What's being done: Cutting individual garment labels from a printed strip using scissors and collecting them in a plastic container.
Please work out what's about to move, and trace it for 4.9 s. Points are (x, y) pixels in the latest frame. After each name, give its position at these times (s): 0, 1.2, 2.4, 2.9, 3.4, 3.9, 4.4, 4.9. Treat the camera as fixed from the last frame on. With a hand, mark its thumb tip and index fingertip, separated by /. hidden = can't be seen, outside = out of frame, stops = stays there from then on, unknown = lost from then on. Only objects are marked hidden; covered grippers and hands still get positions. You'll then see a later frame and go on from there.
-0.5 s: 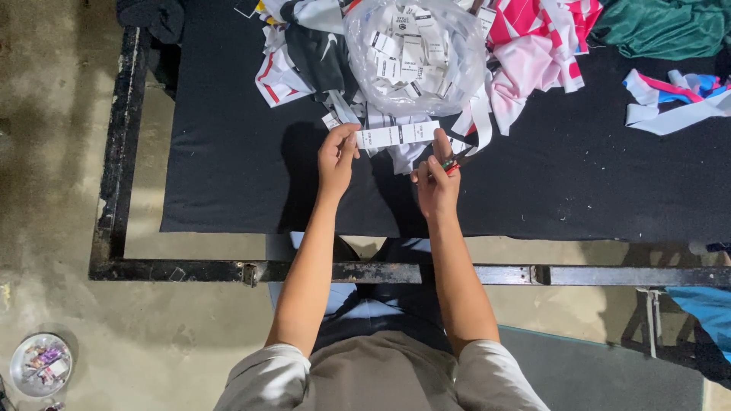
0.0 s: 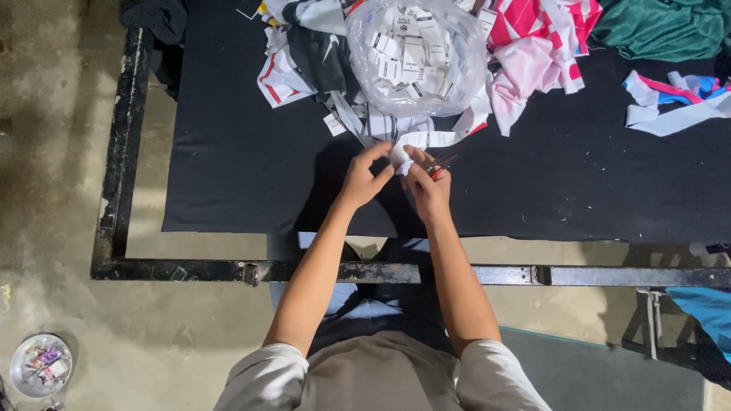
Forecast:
white printed label strip: (413, 140) (390, 141) (408, 147) stops
red-handled scissors: (440, 166) (418, 157) (408, 171) stops
left hand: (396, 166)/(394, 145) (378, 153)/(373, 131) (392, 178)/(401, 155) stops
right hand: (410, 166)/(413, 148) (424, 151)/(408, 166) (409, 159)/(408, 187) stops

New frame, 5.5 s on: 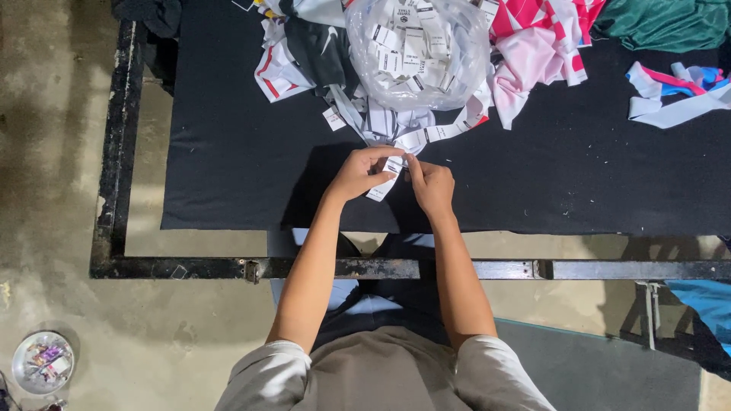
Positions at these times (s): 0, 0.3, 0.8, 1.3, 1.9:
red-handled scissors: (408, 168) (408, 168) (421, 159) stops
left hand: (394, 175)/(404, 153) (394, 175)/(403, 151) (397, 170)/(397, 138) (399, 167)/(395, 140) (398, 158)/(394, 156)
right hand: (408, 155)/(409, 185) (407, 155)/(408, 182) (430, 149)/(413, 175) (401, 163)/(402, 164) (403, 159)/(405, 161)

